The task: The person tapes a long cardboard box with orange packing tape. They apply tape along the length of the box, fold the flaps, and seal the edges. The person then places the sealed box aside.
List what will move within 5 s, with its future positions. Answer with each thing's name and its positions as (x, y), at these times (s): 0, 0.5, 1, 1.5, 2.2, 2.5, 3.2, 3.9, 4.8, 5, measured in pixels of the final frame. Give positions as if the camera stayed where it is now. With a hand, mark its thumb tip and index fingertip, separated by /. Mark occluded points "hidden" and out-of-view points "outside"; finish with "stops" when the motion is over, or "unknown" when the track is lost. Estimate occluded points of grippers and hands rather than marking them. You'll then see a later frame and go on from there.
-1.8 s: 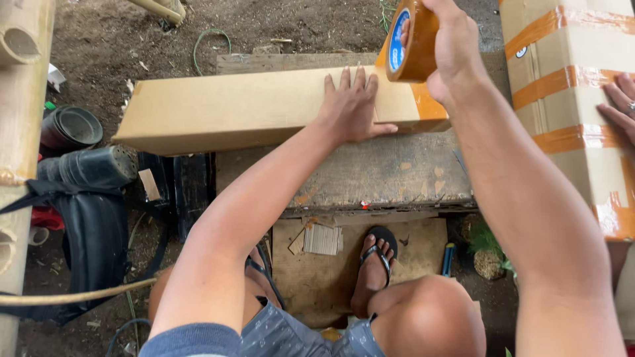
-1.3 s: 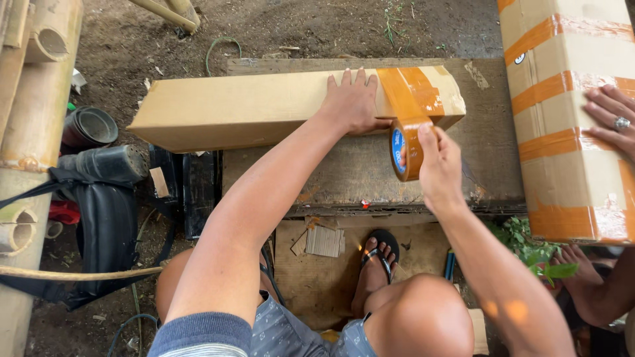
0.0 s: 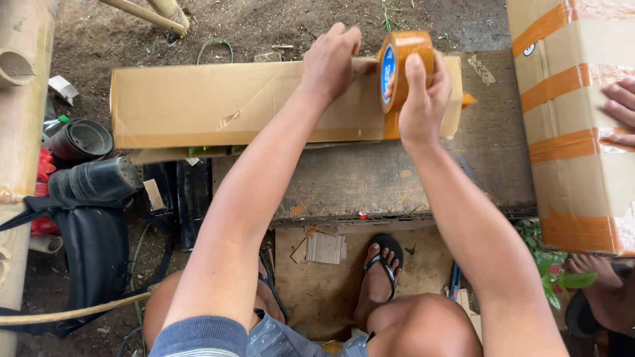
long narrow cardboard box: (286, 104) (276, 85) (287, 81) (288, 79) (286, 86) (285, 85) (284, 68) (287, 184) (298, 176) (300, 178)
orange tape roll with blue core: (405, 71) (397, 36) (406, 106) (383, 138) (379, 118) (381, 117) (378, 109) (427, 213) (403, 227) (394, 227)
left hand: (371, 62)/(351, 53) (377, 125)/(361, 55) (376, 108)/(359, 52) (369, 98)/(359, 43) (370, 64)/(374, 46) (370, 83)/(372, 39) (345, 103)/(370, 29) (380, 222)/(434, 144) (374, 199)/(419, 166) (368, 202)/(408, 160)
right hand: (417, 55)/(405, 54) outside/(403, 9) (425, 65)/(407, 83) (400, 118)/(385, 126) (396, 96)/(379, 105) (396, 97)/(384, 107) (396, 84)/(385, 93) (442, 191)/(426, 189) (409, 224)/(401, 217) (401, 229)/(394, 221)

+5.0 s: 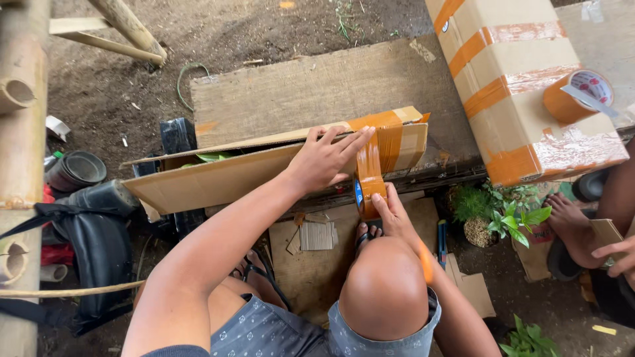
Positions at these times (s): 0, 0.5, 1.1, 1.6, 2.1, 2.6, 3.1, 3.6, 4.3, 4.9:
orange tape roll with blue core: (370, 196) (371, 197) (372, 194) (372, 201) (375, 199) (377, 199) (379, 203) (341, 242) (229, 91) (235, 102)
small dark cutter blade: hidden hidden hidden hidden hidden (464, 132) (423, 132) (384, 132) (464, 113) hidden
left hand: (343, 177)/(368, 131) (346, 153)/(372, 129) (353, 165)/(378, 127) (358, 215)/(359, 179) (382, 225)/(379, 177) (388, 213)/(384, 166) (390, 209)/(386, 170) (360, 248)/(358, 216) (250, 107)/(247, 75) (328, 238)/(338, 224)
right hand: (376, 196)/(370, 192) (373, 202)/(370, 198) (373, 205)/(369, 197) (426, 171)/(423, 173) (437, 138)/(445, 132) (460, 137)/(463, 123) (397, 157)/(385, 154) (368, 146)/(379, 117) (451, 115)/(456, 104) (392, 167)/(399, 95)

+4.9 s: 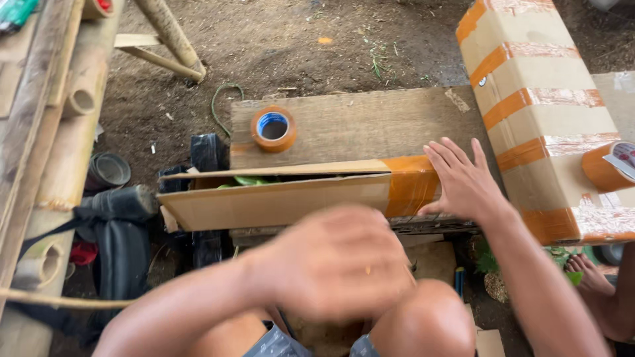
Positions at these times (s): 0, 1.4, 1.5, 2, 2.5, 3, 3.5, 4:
long narrow cardboard box: (306, 193) (328, 182) (328, 182) (333, 182) (336, 180) (337, 194) (334, 196) (333, 198)
left hand: (372, 286)/(387, 275) outside outside outside outside (289, 213)/(283, 203) (271, 229)/(274, 195) (272, 235)/(267, 201)
right hand: (419, 210)/(433, 141) (351, 206)/(355, 197) (349, 214)/(360, 205) (318, 200)/(313, 178) (311, 192)/(309, 185) (319, 210)/(315, 201) (304, 218)/(295, 201) (302, 221)/(294, 202)

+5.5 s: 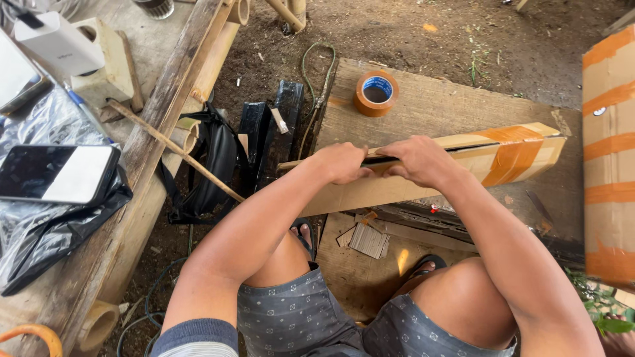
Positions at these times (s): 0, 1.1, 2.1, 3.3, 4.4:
long narrow cardboard box: (422, 169) (458, 148) (467, 142) (466, 149) (454, 148)
left hand: (371, 175)/(363, 151) (389, 183)/(392, 163) (384, 170)/(382, 163) (360, 210)/(348, 207) (375, 204)/(373, 192)
right hand: (386, 174)/(378, 152) (441, 163)/(431, 144) (397, 167)/(392, 163) (423, 191)/(417, 183) (435, 207)/(432, 193)

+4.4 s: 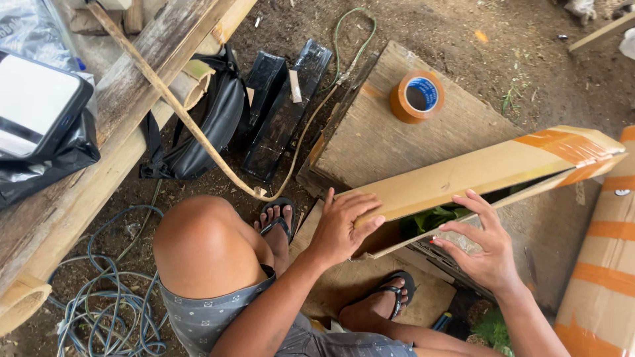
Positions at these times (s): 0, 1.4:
left hand: (380, 221)/(379, 205) (393, 192)/(396, 185)
right hand: (439, 243)/(443, 228) (414, 191)/(411, 184)

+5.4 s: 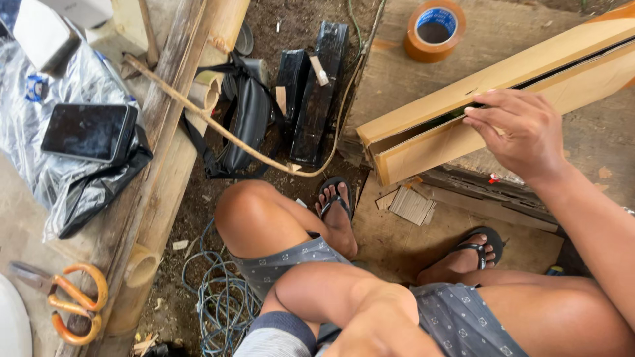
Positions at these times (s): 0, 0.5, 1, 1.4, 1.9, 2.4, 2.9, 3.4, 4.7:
long narrow cardboard box: (516, 99) (530, 87) (537, 85) (537, 85) (531, 93) (531, 91) (540, 91) (545, 85) (512, 92)
orange tape roll with blue core: (435, 31) (435, 31) (435, 31) (435, 31) (435, 31) (435, 31) (435, 31) (435, 31) outside
right hand: (466, 120)/(472, 115) (469, 123)/(469, 117) (470, 122)/(471, 113) (470, 120)/(471, 111) (474, 119)/(470, 111) (473, 122)/(482, 111) (477, 114)/(476, 90) (474, 103)/(468, 98) (498, 26)/outside

